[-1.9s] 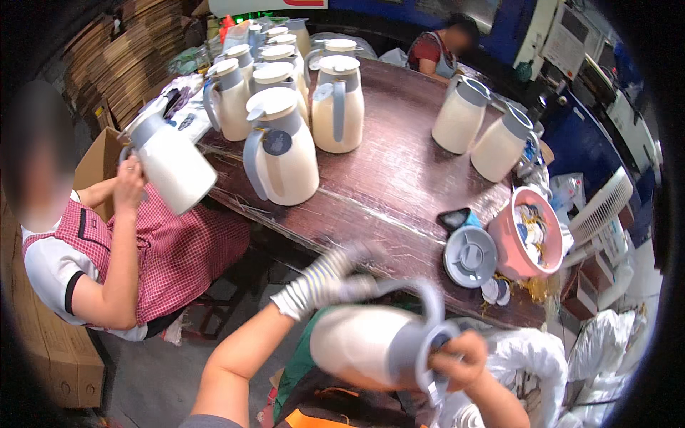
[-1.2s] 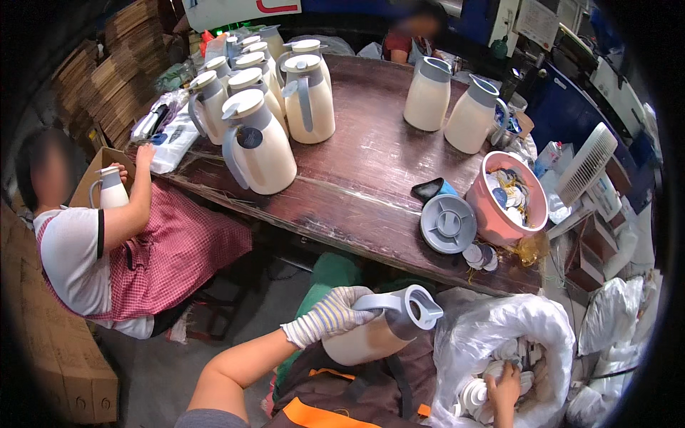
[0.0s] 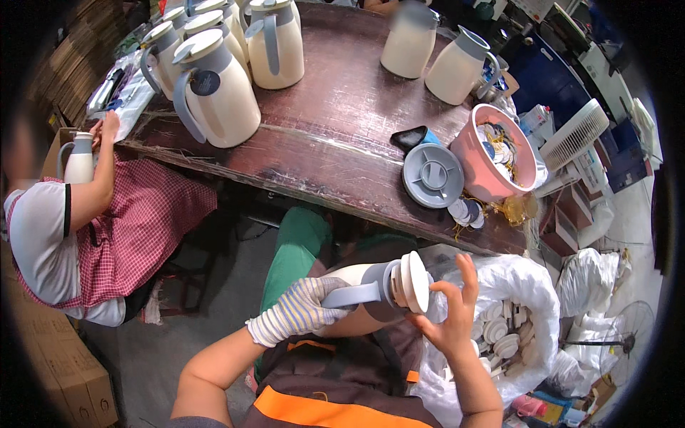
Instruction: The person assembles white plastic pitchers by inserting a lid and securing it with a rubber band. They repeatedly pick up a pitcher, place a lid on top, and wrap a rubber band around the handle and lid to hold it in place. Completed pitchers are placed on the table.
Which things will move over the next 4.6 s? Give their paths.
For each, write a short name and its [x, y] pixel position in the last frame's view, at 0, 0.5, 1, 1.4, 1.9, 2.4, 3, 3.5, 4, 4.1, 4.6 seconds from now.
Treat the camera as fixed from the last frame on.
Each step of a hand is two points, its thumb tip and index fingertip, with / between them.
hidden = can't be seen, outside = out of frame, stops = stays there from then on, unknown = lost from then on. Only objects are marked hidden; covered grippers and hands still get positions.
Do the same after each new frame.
white pitcher with grey handle: [362, 299] [357, 299] [348, 322] [360, 289] [366, 301] [373, 258] [369, 253] [364, 255] stops
round white pitcher lid: [413, 282] [408, 288] [373, 351] [417, 262] [406, 270] [391, 209] [383, 200] [385, 201] stops
round tag with yellow elastic band: hidden hidden hidden hidden hidden [460, 208] [432, 237] [389, 245] [338, 253] [332, 249] [350, 236]
left hand: [350, 312]/[355, 294] [350, 311]/[358, 292] [397, 277]/[400, 269] [384, 312]/[379, 287] [358, 323]/[372, 293] [384, 276]/[386, 278] [348, 236]/[364, 248] [357, 262]/[366, 242] [331, 260]/[334, 249] [326, 251]/[327, 245] [340, 239]/[341, 228]
right hand: [413, 310]/[440, 273] [385, 308]/[401, 259] [375, 362]/[350, 350] [402, 270]/[410, 241] [379, 308]/[379, 263] [457, 210]/[470, 203] [450, 233]/[446, 231] [379, 256]/[379, 250] [405, 253]/[401, 250] [409, 256]/[404, 253] [403, 275]/[388, 256]

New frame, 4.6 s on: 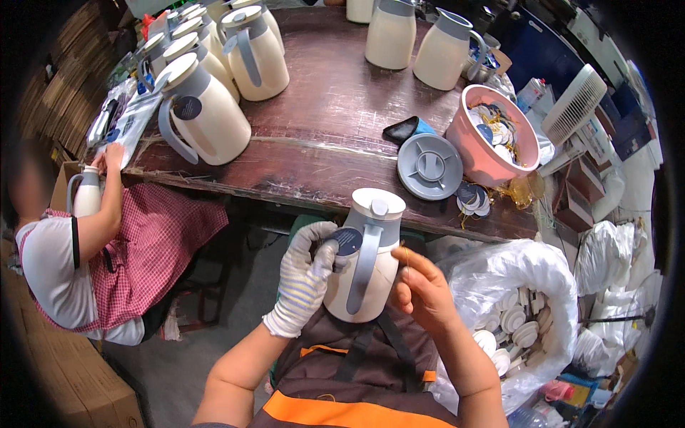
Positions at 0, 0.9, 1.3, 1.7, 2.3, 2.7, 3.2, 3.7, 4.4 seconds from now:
white pitcher with grey handle: [208, 111] [208, 111] [208, 111] [208, 111] [208, 111] [208, 111] [149, 114] [78, 200] [78, 200]
white pitcher with grey handle: [363, 259] [355, 271] [346, 278] [283, 217] [240, 140] [239, 135] [209, 105] [205, 95] [203, 99]
white pitcher with grey handle: [391, 33] [391, 33] [391, 33] [391, 33] [391, 33] [391, 33] [391, 33] [386, 50] [366, 308]
round white pitcher lid: [379, 202] [372, 213] [357, 224] [258, 158] [218, 97] [218, 94] [186, 69] [185, 60] [175, 61]
round tag with yellow elastic band: [344, 241] [403, 256] [391, 279] [213, 196] [231, 161] [230, 155] hidden hidden hidden
left hand: [334, 245]/[335, 233] [334, 265]/[325, 240] [330, 257]/[321, 235] [240, 211]/[225, 186] [241, 183]/[215, 177] [301, 194]/[290, 175] [256, 142]/[249, 134] [245, 145]/[236, 138] [369, 230]/[381, 226]
right hand: [401, 275]/[385, 256] [392, 264]/[400, 250] [385, 289]/[388, 275] [404, 285]/[401, 263] [414, 280]/[413, 262] [411, 276]/[413, 255] [415, 208]/[415, 178] [409, 39]/[414, 12] [428, 250]/[430, 252]

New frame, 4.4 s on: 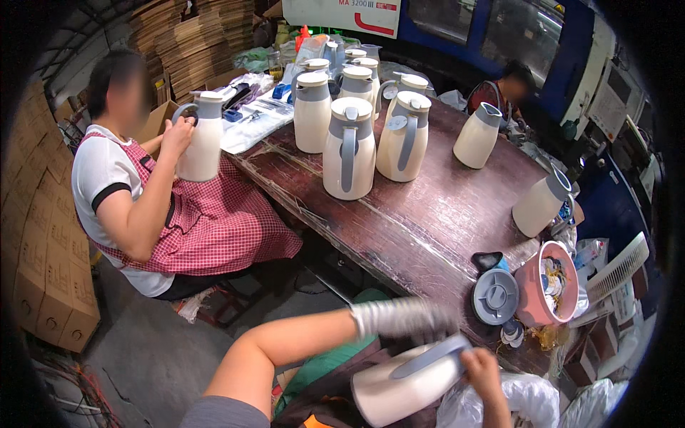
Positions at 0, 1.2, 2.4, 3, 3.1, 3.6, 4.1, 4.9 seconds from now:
white pitcher with grey handle: [409, 383] [407, 384] [385, 381] [383, 382] [383, 381] [414, 377] [429, 355] [426, 356]
round white pitcher lid: hidden [480, 384] [436, 388] [442, 394] [447, 391] [459, 364] [460, 317] [456, 317]
left hand: [443, 327]/[447, 327] [412, 390]/[419, 377] [413, 363]/[419, 350] [416, 353]/[419, 347] [411, 358]/[416, 350] [419, 409]/[412, 410] [437, 359]/[431, 367] [423, 330]/[429, 359]
right hand: [466, 357]/[465, 360] [463, 404]/[493, 386] [416, 402]/[431, 374] outside/[410, 391] outside/[415, 395] [444, 367]/[447, 346] [503, 322]/[516, 316] [523, 330]/[527, 326]

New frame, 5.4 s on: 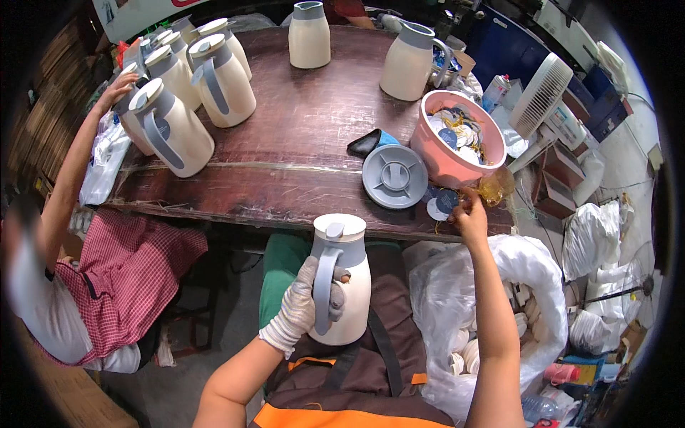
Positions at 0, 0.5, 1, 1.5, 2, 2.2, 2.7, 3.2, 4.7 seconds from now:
white pitcher with grey handle: [339, 281] [339, 281] [340, 281] [342, 282] [335, 278] [335, 278] [323, 296] [321, 299] [166, 144]
white pitcher with grey handle: [309, 36] [309, 36] [309, 36] [309, 36] [309, 36] [309, 36] [309, 36] [309, 36] [282, 96]
round white pitcher lid: [339, 227] [338, 227] [338, 226] [348, 226] [343, 221] [343, 221] [326, 242] [315, 250] [137, 108]
round tag with yellow elastic band: [447, 200] [456, 185] [471, 184] [352, 275] [306, 253] [333, 267] [381, 248] [379, 277] hidden
round tag with yellow elastic band: [438, 210] [430, 206] [420, 222] stops
left hand: [307, 256]/[344, 279] [305, 256]/[341, 278] [303, 257]/[338, 277] [330, 277]/[331, 267] [303, 258]/[300, 251] [315, 277]/[316, 265] [297, 281]/[285, 257] [300, 282]/[290, 266] [265, 75]/[255, 60]
right hand: [459, 207]/[461, 192] [463, 192]/[464, 191] [472, 192]/[470, 190] [362, 270]/[363, 266] [377, 263]/[361, 245] [334, 280]/[328, 246] [392, 237]/[387, 235] [393, 267]/[386, 269] [363, 278]/[354, 279]

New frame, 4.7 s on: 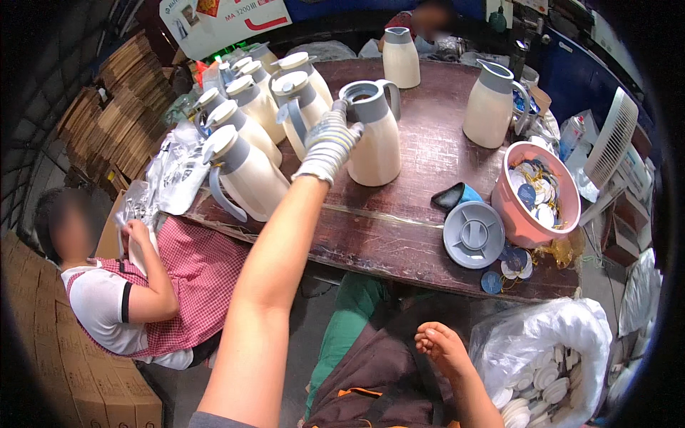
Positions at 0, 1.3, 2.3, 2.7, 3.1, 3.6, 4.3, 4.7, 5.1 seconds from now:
white pitcher with grey handle: [372, 135] [411, 355] [386, 359] [398, 353] [395, 347] [384, 370] [382, 354] [406, 351] [410, 330]
round white pitcher lid: hidden hidden [407, 385] [439, 348] [447, 343] [389, 398] [424, 357] [436, 315] [420, 280]
left hand: [355, 121]/[344, 103] [407, 358]/[403, 344] [408, 322]/[411, 314] [402, 351]/[408, 330] [408, 369]/[411, 350] [442, 343]/[447, 336] [392, 332]/[396, 323] [404, 378]/[411, 375] [419, 331]/[423, 329]
right hand: [430, 330]/[422, 330] [527, 371]/[547, 350] [393, 413]/[390, 392] [437, 352]/[443, 321] [430, 348]/[447, 319] [387, 422]/[366, 412] [409, 393]/[407, 350] [453, 320]/[457, 289] [499, 291]/[499, 276]

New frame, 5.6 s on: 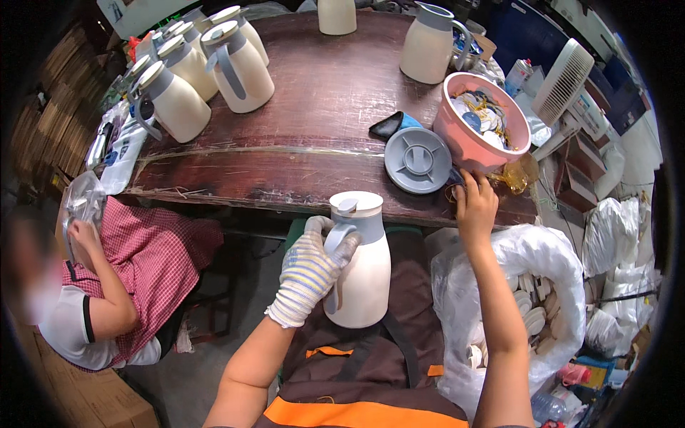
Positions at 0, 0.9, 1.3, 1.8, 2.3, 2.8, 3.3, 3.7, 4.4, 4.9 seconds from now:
white pitcher with grey handle: [356, 262] [361, 272] [357, 260] [353, 261] [346, 261] [350, 261] [341, 285] [337, 292] [217, 185] [177, 109]
round white pitcher lid: [355, 202] [361, 217] [349, 201] [350, 201] [345, 199] [345, 199] [340, 229] [342, 239] [182, 137] [156, 82]
round tag with yellow elastic band: hidden hidden [458, 164] [340, 263] [316, 237] [343, 245] [371, 264] [374, 291] [200, 196] hidden
left hand: [357, 239]/[335, 231] [362, 275]/[361, 269] [361, 252]/[360, 245] [341, 262]/[344, 251] [320, 249]/[318, 239] [349, 266]/[337, 233] [321, 271]/[312, 249] [321, 271]/[311, 252] [178, 192]/[169, 186] [198, 144]/[181, 145]
right hand: [458, 189]/[465, 173] [422, 202]/[428, 199] [467, 173]/[471, 171] [363, 264]/[359, 257] [381, 249]/[365, 228] [353, 239]/[351, 226] [386, 254]/[379, 256] [392, 283]/[392, 285] [416, 258]/[409, 256] [424, 233]/[414, 232]

